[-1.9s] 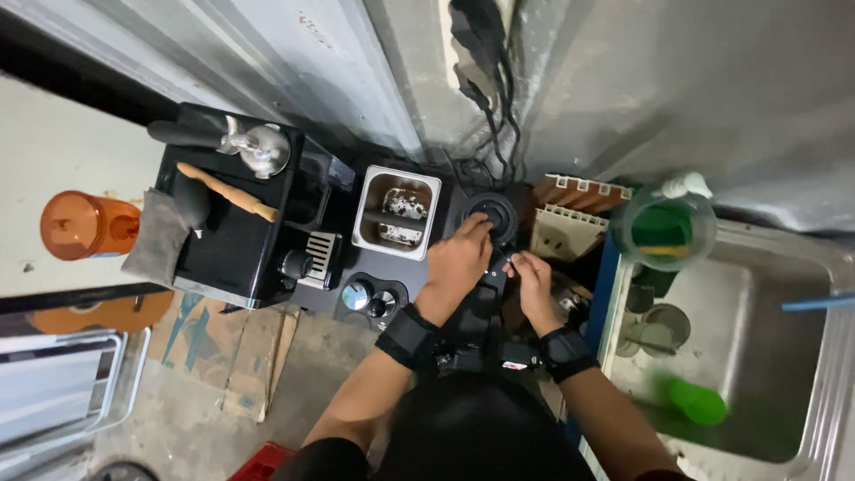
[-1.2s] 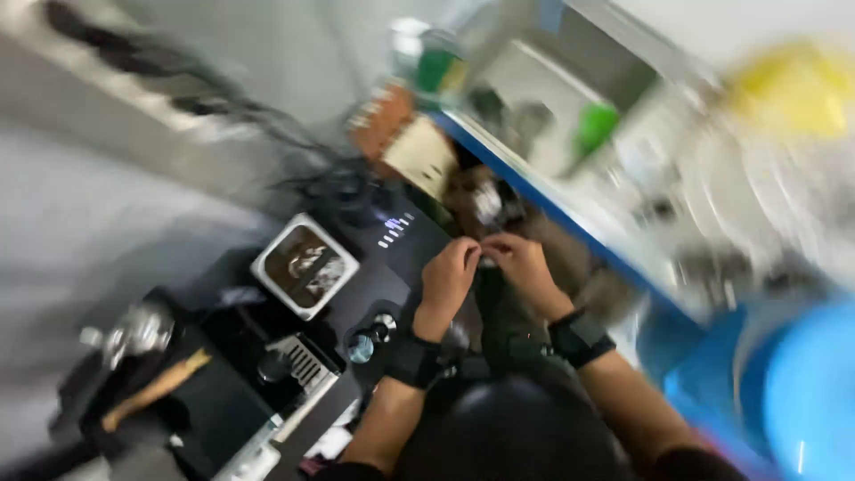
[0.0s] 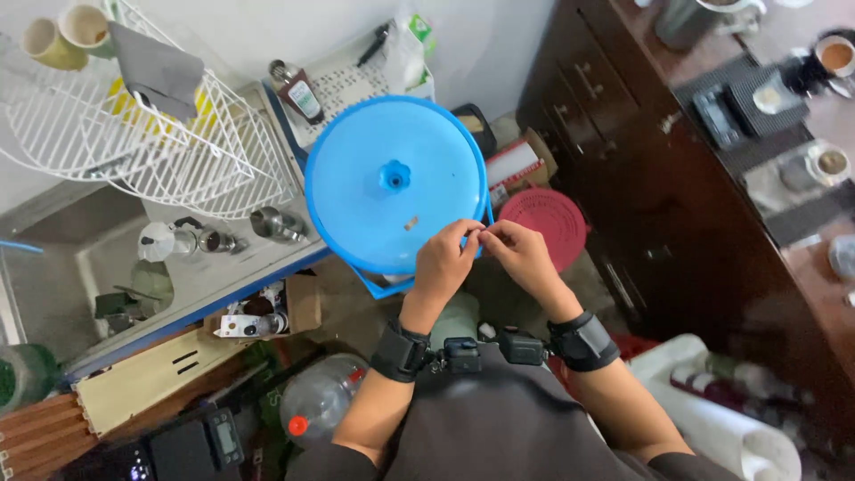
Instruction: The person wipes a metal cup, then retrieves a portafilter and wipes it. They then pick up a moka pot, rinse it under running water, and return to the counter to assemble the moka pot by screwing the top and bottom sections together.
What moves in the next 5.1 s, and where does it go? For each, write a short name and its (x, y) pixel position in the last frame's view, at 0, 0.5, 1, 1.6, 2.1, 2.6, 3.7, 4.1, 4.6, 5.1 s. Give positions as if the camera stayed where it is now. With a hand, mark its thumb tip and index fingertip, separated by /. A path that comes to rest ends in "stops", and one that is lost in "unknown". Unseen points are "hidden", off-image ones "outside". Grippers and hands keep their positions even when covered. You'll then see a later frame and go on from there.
small clear bag of paper filters: hidden hidden hidden (414, 32) outside (506, 63) (711, 320) (736, 332) (803, 302) outside
left hand: (477, 231)/(479, 225) (442, 116)/(443, 106) (416, 63)/(399, 33) (398, 75)/(385, 51) (417, 53)/(405, 14) (504, 55)/(499, 77) (731, 318)/(706, 309) (766, 332)/(738, 323) (792, 298)/(767, 292) (825, 205)/(801, 209)
right hand: (486, 236)/(485, 235) (475, 126)/(472, 134) (438, 57)/(442, 22) (442, 59)/(424, 43) (455, 17)/(451, 2) (518, 85)/(516, 68) (708, 326)/(724, 311) (737, 337)/(734, 329) (818, 314)/(811, 308) outside

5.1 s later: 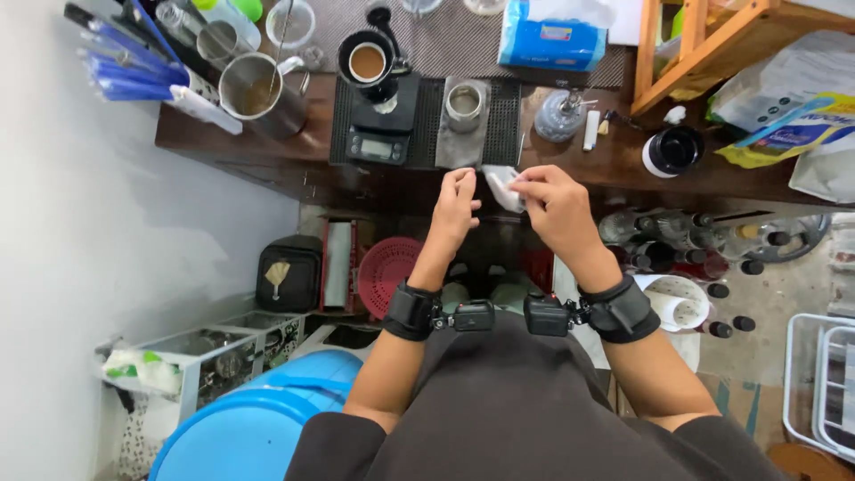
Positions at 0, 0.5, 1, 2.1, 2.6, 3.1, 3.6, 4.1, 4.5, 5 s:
small clear bag of paper filters: (504, 187) (501, 187) (507, 181) (514, 177) (503, 177) (492, 163) (489, 161) (507, 174) (510, 197) (504, 197)
round white paper filter: hidden hidden hidden hidden hidden (535, 141) (513, 149) (517, 161) (524, 166) (513, 171)
left hand: (471, 173)/(471, 171) (495, 156)/(510, 160) (496, 157)/(513, 156) (504, 152)/(520, 153) (489, 154)/(505, 155) (459, 145)/(488, 151) (460, 149)/(491, 154) (499, 187)/(486, 169) (501, 187)/(491, 181) (506, 186)/(497, 173)
right hand: (525, 192)/(513, 184) (507, 204)/(504, 189) (520, 193)/(510, 182) (526, 190)/(521, 179) (520, 185)/(518, 175) (556, 141)/(560, 136) (518, 184)/(522, 159) (522, 181)/(525, 165) (533, 180)/(534, 171) (519, 186)/(520, 173)

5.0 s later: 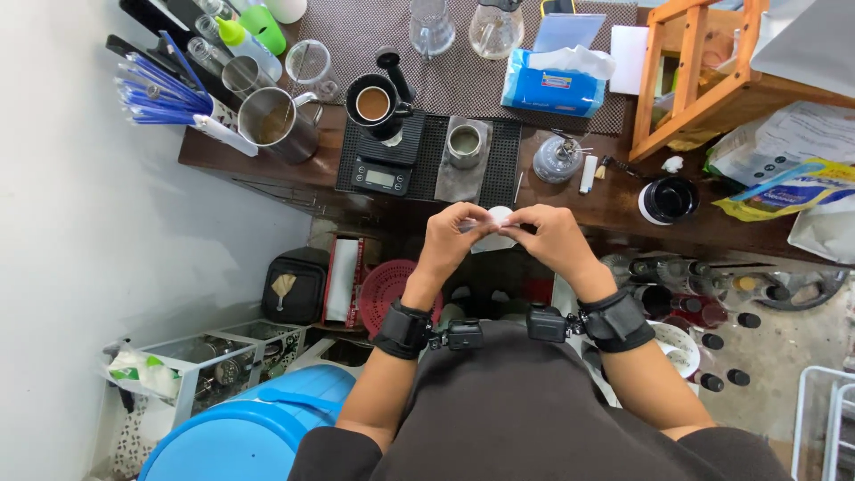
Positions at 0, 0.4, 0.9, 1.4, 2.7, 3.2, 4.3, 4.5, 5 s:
small clear bag of paper filters: (490, 239) (495, 231) (497, 238) (483, 236) (294, 448) outside (94, 445) (124, 426) hidden
round white paper filter: (500, 215) (504, 209) (507, 218) (501, 213) (284, 421) outside outside outside outside
left hand: (493, 229)/(485, 215) (498, 223)/(492, 212) (498, 233)/(492, 227) (477, 228)/(470, 224) (296, 457)/(292, 459) outside outside outside outside
right hand: (504, 229)/(506, 217) (508, 224)/(511, 213) (506, 233)/(512, 223) (507, 224)/(511, 217) (312, 436)/(288, 420) outside (92, 449)/(90, 441) (115, 432)/(116, 423) (90, 462)/(89, 452)

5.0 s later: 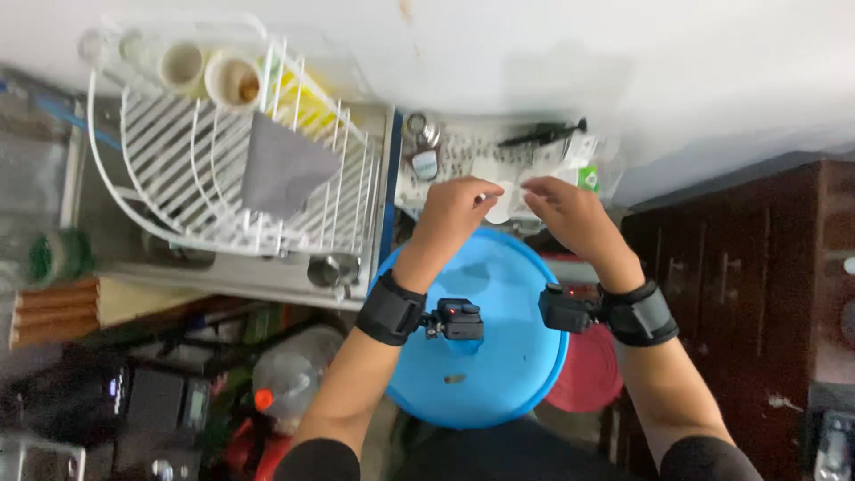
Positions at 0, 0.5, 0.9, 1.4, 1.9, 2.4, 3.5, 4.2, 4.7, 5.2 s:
silver moka pot top: (221, 228) (221, 228) (221, 228) (221, 228) (221, 228) (173, 219) (134, 239) (124, 234) (129, 236) (136, 235)
round white paper filter: (492, 200) (362, 337) (226, 421) (206, 372) (165, 302) (125, 272) (77, 257) (128, 234) (133, 236) (141, 234)
left hand: (496, 200)/(500, 188) (346, 337)/(335, 321) (204, 426)/(203, 419) (182, 379)/(181, 373) (158, 306)/(155, 303) (114, 277)/(117, 276) (79, 258)/(74, 244) (100, 239)/(92, 228) (106, 240)/(104, 228) (126, 246)/(99, 227)
right hand: (528, 198)/(528, 183) (382, 326)/(381, 311) (240, 405)/(246, 393) (221, 356)/(219, 329) (211, 267)/(184, 224) (172, 236)/(173, 198) (140, 217)/(135, 226) (138, 235)/(151, 201) (142, 234)/(155, 205) (153, 225)/(163, 200)

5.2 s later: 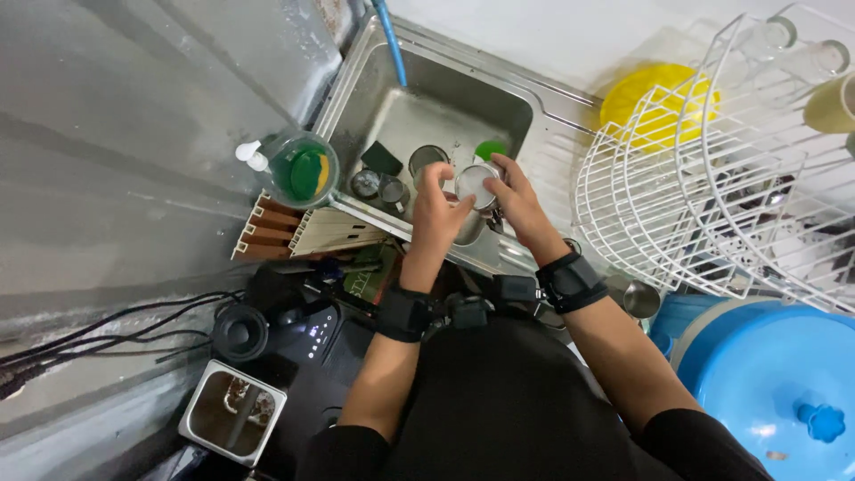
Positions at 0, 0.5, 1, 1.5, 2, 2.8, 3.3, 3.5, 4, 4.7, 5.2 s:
silver moka pot top: (477, 186) (481, 170) (489, 195) (636, 331) outside outside outside outside outside outside outside
left hand: (474, 196)/(454, 165) (466, 215)/(465, 175) (464, 205)/(452, 193) (608, 318)/(589, 280) outside outside outside outside outside outside outside
right hand: (488, 180)/(490, 154) (472, 186)/(503, 149) (487, 223)/(509, 174) (646, 401)/(709, 363) outside outside outside outside outside outside outside

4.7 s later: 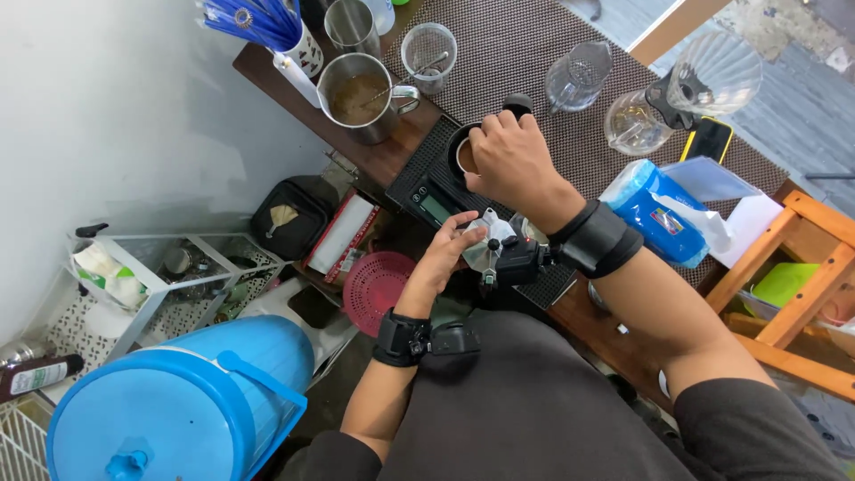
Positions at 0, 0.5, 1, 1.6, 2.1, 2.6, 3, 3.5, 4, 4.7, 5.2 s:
silver moka pot top: (490, 242) (487, 245) (500, 240) (508, 233) (572, 226) (564, 222) (558, 226) (562, 231) stops
funnel basket of coffee grounds: (472, 156) (582, 197) (555, 231) (557, 232) hidden hidden hidden hidden hidden hidden hidden
left hand: (483, 231)/(476, 216) (481, 231)/(477, 215) (494, 227)/(489, 212) (501, 219)/(498, 211) (560, 213)/(550, 198) (538, 218)/(529, 202) (535, 226)/(531, 207) (530, 218)/(531, 208) (516, 235)/(514, 236) (526, 227)/(518, 247) (532, 271)/(526, 245)
right hand: (474, 175)/(485, 147) (569, 218)/(588, 169) (552, 251)/(557, 211) (557, 239)/(569, 205) (553, 265)/(590, 194) (548, 252)/(579, 193) (544, 257)/(571, 196) (558, 262)/(547, 219) (562, 240)/(565, 223) (560, 235)/(575, 223) (555, 270)/(556, 199)

